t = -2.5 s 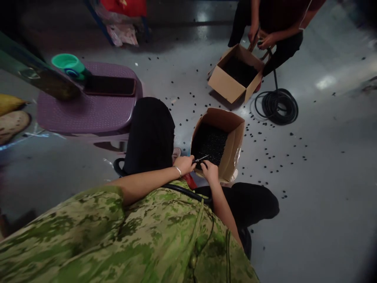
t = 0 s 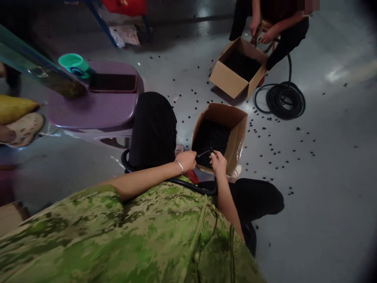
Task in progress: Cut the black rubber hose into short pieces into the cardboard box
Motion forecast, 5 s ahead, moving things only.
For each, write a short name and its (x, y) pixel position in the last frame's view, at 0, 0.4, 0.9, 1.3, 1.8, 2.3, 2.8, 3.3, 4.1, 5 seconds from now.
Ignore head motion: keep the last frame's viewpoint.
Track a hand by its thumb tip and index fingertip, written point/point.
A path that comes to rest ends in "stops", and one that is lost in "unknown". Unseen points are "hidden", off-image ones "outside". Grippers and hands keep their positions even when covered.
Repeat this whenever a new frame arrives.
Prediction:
right hand: (212, 153)/(211, 151) (211, 153)/(210, 152) (208, 155)/(206, 153) (206, 157)/(204, 154) (208, 157)/(206, 154) (205, 160)/(203, 158) (206, 159)/(205, 157) (213, 155)/(212, 153) stops

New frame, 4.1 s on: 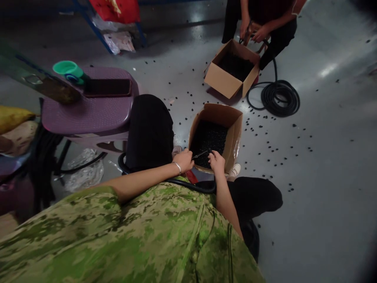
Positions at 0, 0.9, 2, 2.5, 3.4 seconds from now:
right hand: (211, 154)/(209, 151) (209, 154)/(208, 151) (205, 157)/(203, 156) (206, 157)/(203, 158) (203, 159)/(200, 160)

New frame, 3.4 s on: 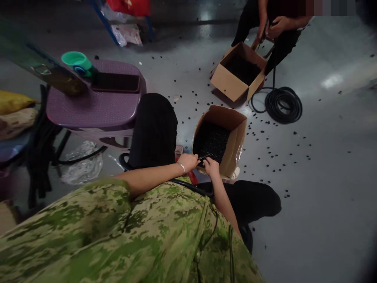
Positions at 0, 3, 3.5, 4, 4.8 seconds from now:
black-handled scissors: (200, 159) (192, 164) (196, 162) (198, 161) (193, 162)
black rubber hose: (199, 191) (197, 198) (203, 199) (204, 198) (198, 194)
right hand: (204, 160)/(201, 161) (193, 165)/(195, 165) (200, 162)/(199, 161) (201, 161)/(200, 159) (192, 165)/(191, 162)

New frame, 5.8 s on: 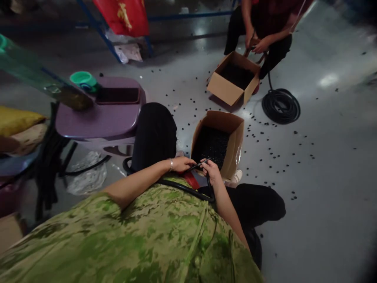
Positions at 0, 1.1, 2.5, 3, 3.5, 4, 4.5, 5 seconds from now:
black-handled scissors: (195, 166) (194, 160) (199, 163) (201, 163) stops
left hand: (192, 168)/(197, 168) (190, 162)/(191, 163) (194, 167)/(194, 166) (193, 170)/(195, 168) stops
right hand: (202, 164)/(202, 161) (204, 164)/(202, 162) (209, 160)/(208, 162) (210, 160)/(209, 162) (206, 162)/(205, 167) stops

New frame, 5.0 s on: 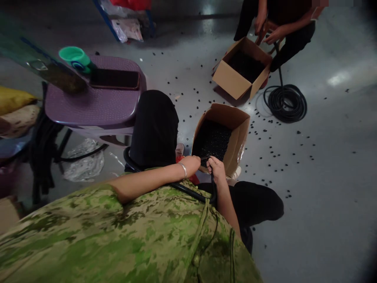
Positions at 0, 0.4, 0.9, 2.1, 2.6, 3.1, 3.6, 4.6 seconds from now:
left hand: (196, 165)/(196, 164) (196, 161)/(196, 161) (199, 162)/(196, 161) (205, 163)/(199, 161) (199, 162)/(197, 160) (197, 161)/(194, 159) (196, 163)/(194, 161) (197, 165)/(195, 162)

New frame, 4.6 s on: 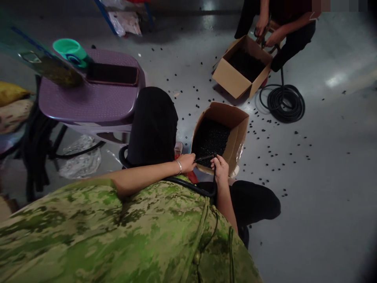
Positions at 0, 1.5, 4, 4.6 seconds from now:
right hand: (214, 158)/(213, 156) (210, 160)/(208, 165) (215, 159)/(213, 158) (216, 158)/(215, 156)

